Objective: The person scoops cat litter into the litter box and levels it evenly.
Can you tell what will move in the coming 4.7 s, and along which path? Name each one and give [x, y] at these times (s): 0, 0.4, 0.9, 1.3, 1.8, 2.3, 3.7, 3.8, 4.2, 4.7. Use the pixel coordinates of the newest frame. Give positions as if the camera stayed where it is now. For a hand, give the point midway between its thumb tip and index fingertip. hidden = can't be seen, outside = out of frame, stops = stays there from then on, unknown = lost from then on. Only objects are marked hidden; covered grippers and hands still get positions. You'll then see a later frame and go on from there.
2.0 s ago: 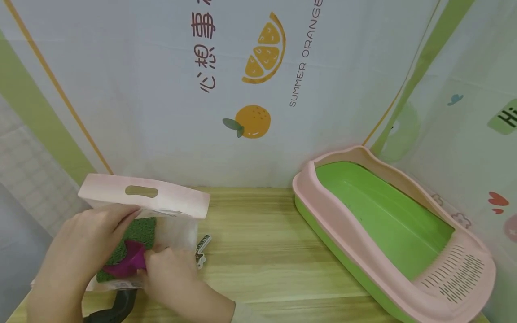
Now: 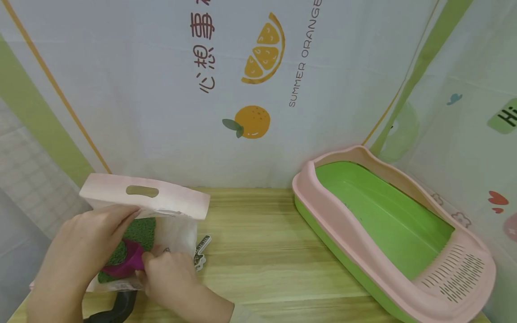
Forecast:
purple plastic scoop: [131, 259] [132, 259] [131, 259] [132, 258] [132, 258] [134, 261] [142, 257] [143, 257] [149, 253] [153, 259]
right hand: [139, 271] [144, 267] [140, 273] [141, 272] [141, 270] [143, 271] [165, 275] [165, 275] [170, 273] [182, 281]

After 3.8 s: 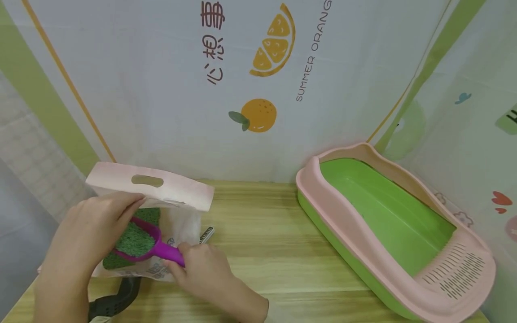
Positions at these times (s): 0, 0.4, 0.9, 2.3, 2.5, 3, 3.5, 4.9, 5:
purple plastic scoop: [149, 245] [154, 241] [159, 247] [227, 242] [243, 238] [285, 233] [326, 223] [393, 215] [392, 218]
right hand: [170, 263] [175, 261] [187, 269] [253, 272] [269, 270] [314, 269] [355, 255] [414, 240] [415, 242]

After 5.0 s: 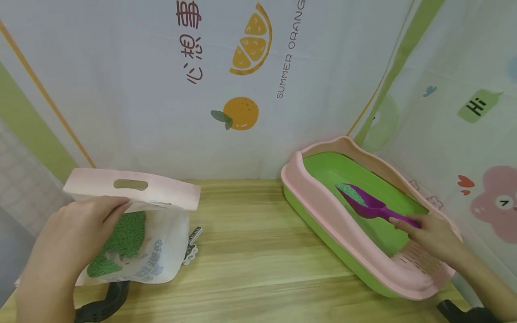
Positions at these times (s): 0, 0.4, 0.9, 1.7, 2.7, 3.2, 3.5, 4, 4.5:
purple plastic scoop: [372, 205] [369, 213] [370, 221] [369, 218] [366, 209] [362, 203] [361, 202] [363, 202] [368, 199]
right hand: [393, 227] [388, 231] [384, 234] [380, 226] [376, 210] [372, 201] [370, 197] [373, 196] [379, 192]

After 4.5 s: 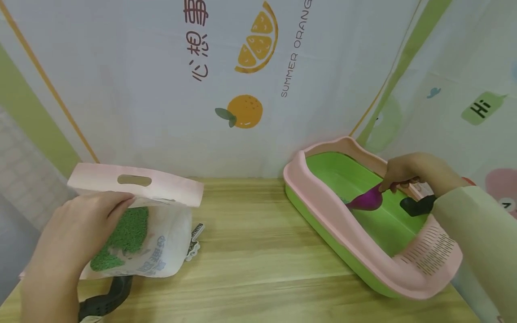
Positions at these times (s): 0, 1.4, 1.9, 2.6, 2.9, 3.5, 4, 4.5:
purple plastic scoop: [371, 199] [358, 185] [298, 200] [217, 240] [187, 255] [154, 237] [157, 239] [162, 246]
right hand: [381, 193] [389, 194] [335, 218] [250, 252] [215, 262] [175, 246] [176, 250] [183, 254]

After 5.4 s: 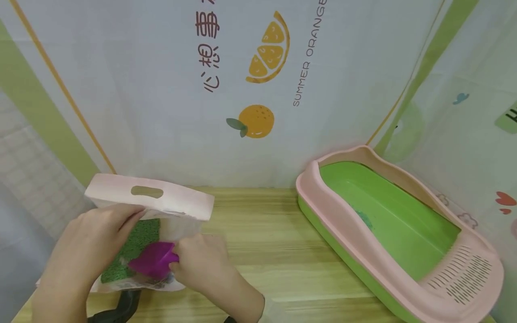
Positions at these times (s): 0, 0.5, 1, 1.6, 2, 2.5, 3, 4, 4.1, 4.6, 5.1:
purple plastic scoop: [157, 259] [149, 257] [143, 256] [137, 254] [137, 254] [138, 252] [138, 252] [147, 252] [149, 253] [161, 251] [170, 258]
right hand: [175, 266] [162, 266] [152, 266] [148, 266] [147, 265] [148, 265] [146, 266] [161, 269] [163, 269] [179, 261] [192, 269]

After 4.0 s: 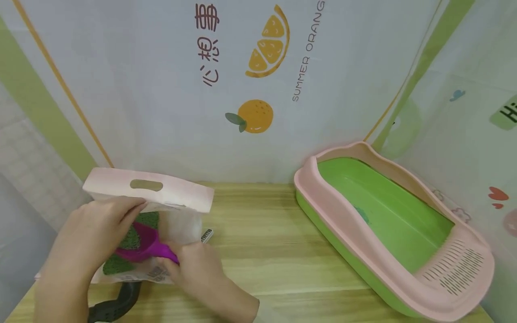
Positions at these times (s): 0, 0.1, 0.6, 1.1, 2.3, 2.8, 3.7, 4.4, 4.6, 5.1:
purple plastic scoop: [146, 245] [148, 247] [160, 244] [169, 251] [227, 254] [276, 241] [366, 211] [398, 210] [397, 213] [394, 215]
right hand: [160, 262] [163, 262] [179, 254] [191, 262] [253, 269] [305, 260] [401, 240] [432, 234] [427, 234] [418, 230]

